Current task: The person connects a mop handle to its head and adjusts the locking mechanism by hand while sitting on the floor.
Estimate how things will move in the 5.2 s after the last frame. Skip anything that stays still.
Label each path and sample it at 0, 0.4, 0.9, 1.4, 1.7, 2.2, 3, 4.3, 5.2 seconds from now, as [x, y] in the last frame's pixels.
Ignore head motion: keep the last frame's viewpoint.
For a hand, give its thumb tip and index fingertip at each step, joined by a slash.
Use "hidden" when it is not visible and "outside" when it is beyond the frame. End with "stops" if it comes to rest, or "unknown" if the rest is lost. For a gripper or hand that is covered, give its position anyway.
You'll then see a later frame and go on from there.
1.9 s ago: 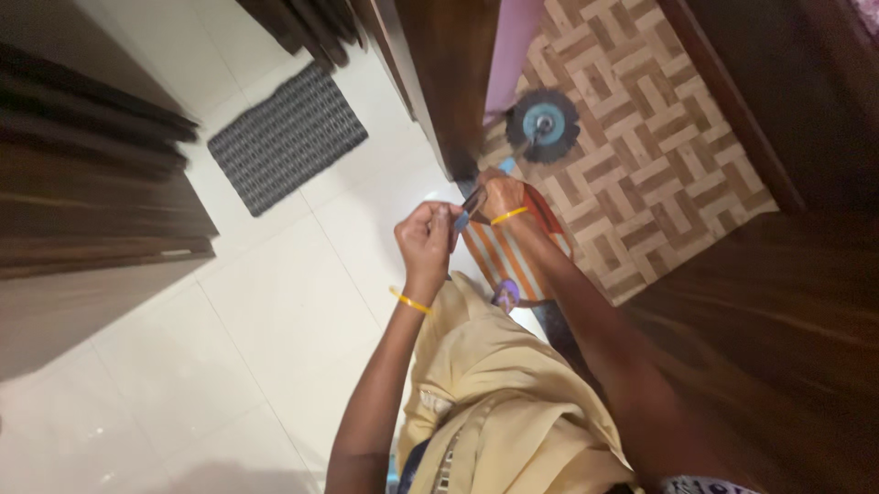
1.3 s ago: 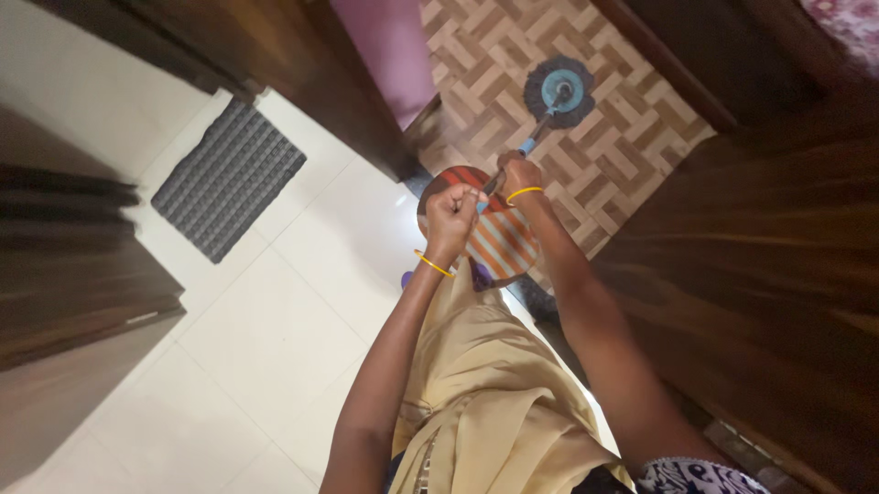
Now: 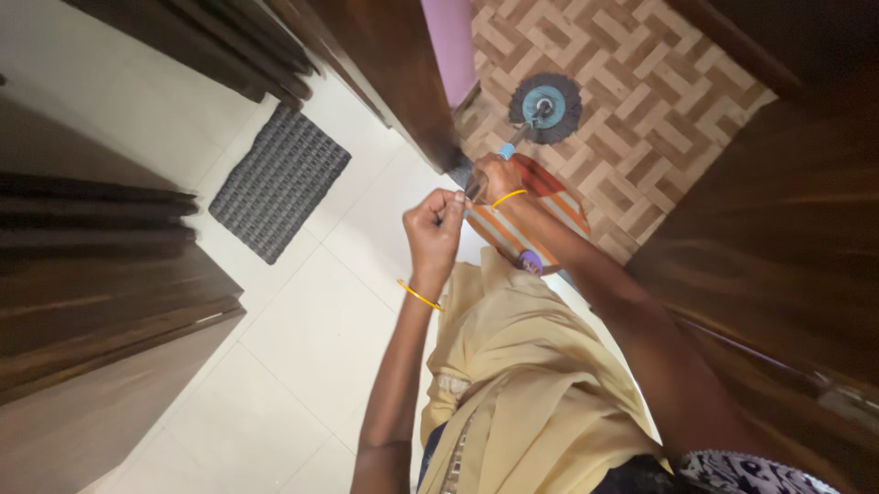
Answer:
spin mop with blue and grey head: [519, 139] [526, 84] outside outside outside outside outside hidden [503, 20]
left hand: [463, 197]/[470, 209] [483, 142]/[493, 155] outside/[571, 14] outside outside outside outside outside [476, 49]/[494, 50]
right hand: [476, 183]/[479, 177] [504, 141]/[499, 132] [577, 41]/[577, 37] [618, 38]/[622, 35] [550, 21]/[555, 19] [492, 1]/outside outside outside [483, 91]/[487, 82]

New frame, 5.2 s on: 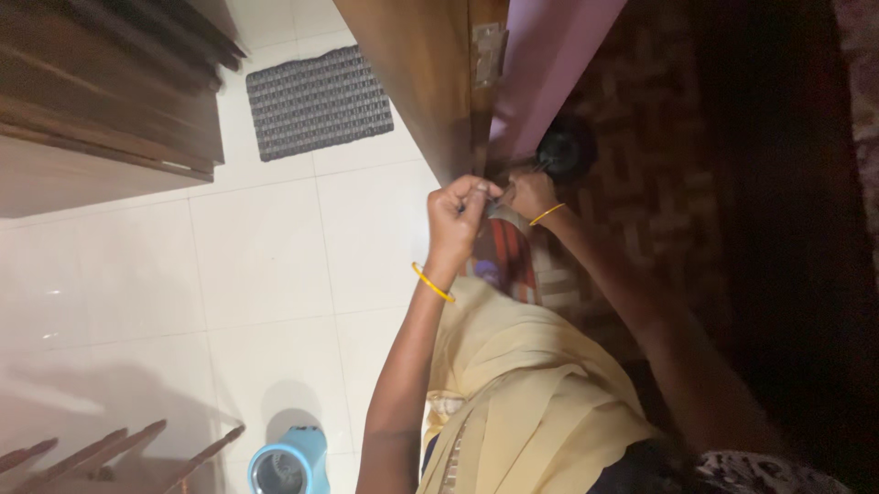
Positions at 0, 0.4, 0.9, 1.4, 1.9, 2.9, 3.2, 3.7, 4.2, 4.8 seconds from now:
spin mop with blue and grey head: [543, 165] [533, 155] [441, 246] [376, 271] [415, 277] [246, 376] [248, 378] [358, 326] [488, 345] [442, 428]
left hand: [484, 187]/[497, 198] [460, 171]/[475, 172] [342, 285]/[363, 299] [258, 330]/[280, 340] [307, 329]/[328, 339] [94, 458]/[121, 463] [102, 457]/[121, 463] [252, 389]/[263, 396] [404, 390]/[408, 400] [351, 441]/[350, 450]
right hand: [502, 190]/[511, 185] [495, 191]/[505, 186] [424, 270]/[432, 262] [379, 279]/[379, 278] [408, 282]/[409, 275] [272, 361]/[272, 356] [279, 363]/[279, 357] [365, 326]/[366, 316] [479, 345]/[483, 334] [433, 404]/[442, 397]

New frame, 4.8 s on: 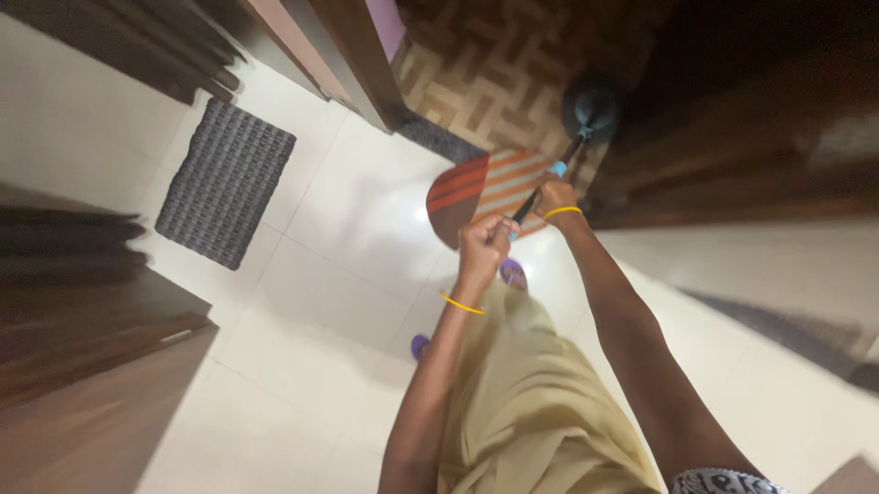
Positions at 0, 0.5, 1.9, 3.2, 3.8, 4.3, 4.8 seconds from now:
spin mop with blue and grey head: [563, 163] [509, 276] [546, 212] [346, 324] [349, 294] [353, 234] [371, 207]
left hand: [509, 223]/[517, 231] [419, 316]/[428, 333] [516, 286]/[516, 294] [315, 453]/[330, 450] [326, 401]/[336, 404] [269, 337]/[283, 339] [308, 305]/[319, 307]
right hand: [540, 194]/[540, 183] [474, 270]/[478, 265] [517, 224]/[516, 221] [368, 327]/[361, 317] [370, 314]/[366, 308] [353, 271]/[353, 263] [371, 244]/[366, 237]

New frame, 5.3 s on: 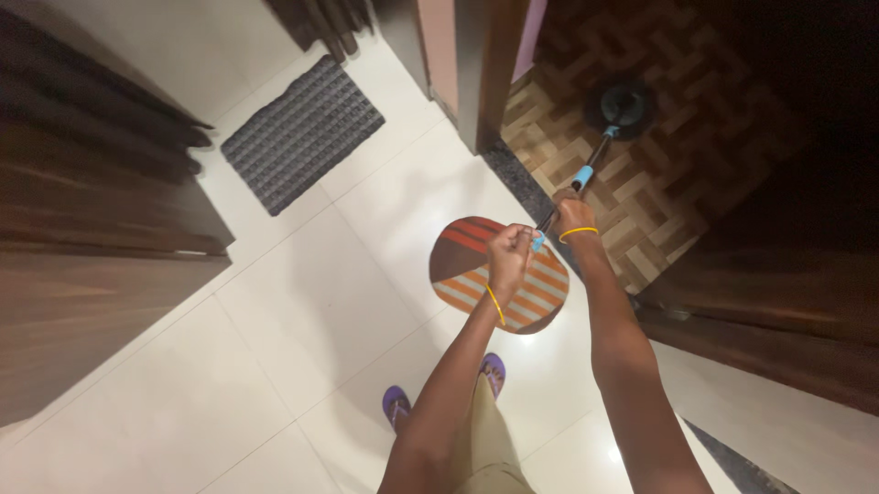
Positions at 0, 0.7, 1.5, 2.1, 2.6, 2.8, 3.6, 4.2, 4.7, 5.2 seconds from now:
spin mop with blue and grey head: [586, 170] [562, 282] [358, 325] [504, 315] [501, 378] [442, 372] [234, 237] [251, 240] [346, 342] [461, 447]
left hand: [528, 230]/[536, 236] [466, 328]/[475, 335] [186, 405]/[204, 403] [386, 342]/[394, 356] [385, 394]/[387, 413] [306, 399]/[312, 415] [92, 331]/[105, 335] [89, 287]/[102, 296] [182, 350]/[190, 362] [337, 401]/[339, 417]
right hand: [558, 214]/[557, 204] [514, 303]/[520, 296] [337, 334]/[337, 326] [460, 318]/[464, 314] [455, 354]/[462, 354] [407, 351]/[415, 353] [251, 275]/[252, 269] [254, 261]/[256, 258] [320, 324]/[328, 320] [428, 391]/[430, 389]

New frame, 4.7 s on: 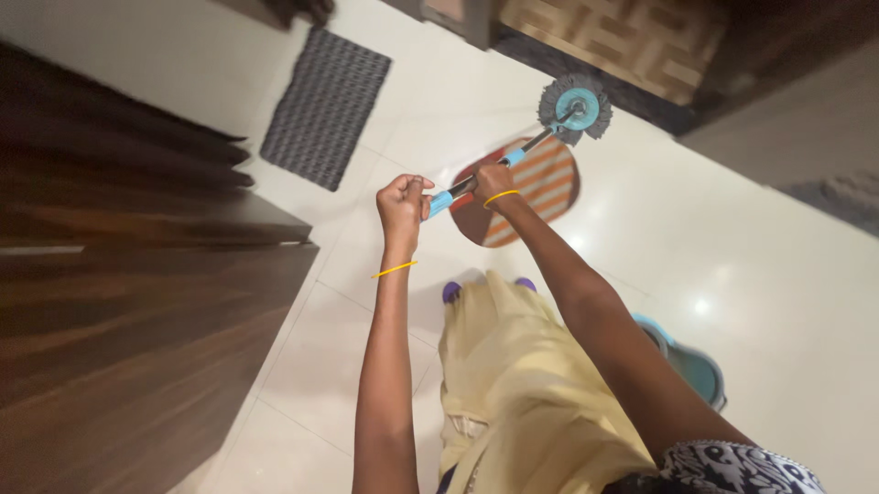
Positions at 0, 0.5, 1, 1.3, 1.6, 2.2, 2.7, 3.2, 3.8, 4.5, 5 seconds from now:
spin mop with blue and grey head: [521, 152] [657, 183] [745, 216] [681, 221] [547, 211] [340, 183] [418, 161] [547, 175] [639, 197] [687, 218] [737, 277]
oval orange striped mat: [515, 191] [515, 191] [515, 191] [515, 191] [510, 192] [322, 212] [387, 200] stops
left hand: [419, 181]/[429, 189] [563, 154]/[569, 168] [671, 202]/[673, 213] [597, 203]/[602, 213] [442, 215]/[450, 219] [251, 261]/[263, 260] [344, 224]/[354, 227] [468, 207]/[476, 217] [558, 193]/[563, 207] [597, 210]/[603, 219] [669, 275]/[669, 285]
right hand: [470, 185]/[474, 179] [587, 191]/[588, 188] [673, 223]/[674, 221] [608, 226]/[613, 225] [491, 225]/[495, 222] [342, 226]/[339, 218] [410, 199]/[408, 196] [510, 201]/[513, 197] [576, 207]/[580, 205] [615, 223]/[618, 221] [664, 276]/[668, 273]

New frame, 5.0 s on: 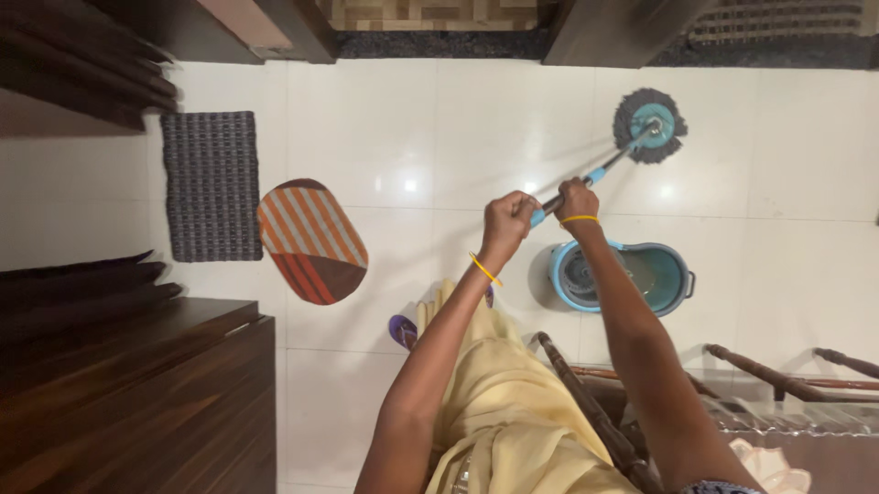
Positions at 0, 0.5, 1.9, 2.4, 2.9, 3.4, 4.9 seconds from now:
spin mop with blue and grey head: [602, 170] [462, 182] [413, 225] [582, 226] [542, 222] [366, 185] [439, 205]
left hand: [531, 201]/[536, 210] [374, 250]/[385, 250] [311, 292]/[321, 295] [510, 260]/[516, 268] [457, 253]/[466, 259] [295, 282]/[305, 280] [340, 265]/[350, 271]
right hand: [555, 197]/[557, 192] [442, 218]/[442, 215] [394, 250]/[394, 247] [541, 242]/[542, 237] [505, 233]/[509, 230] [375, 224]/[374, 222] [416, 230]/[417, 227]

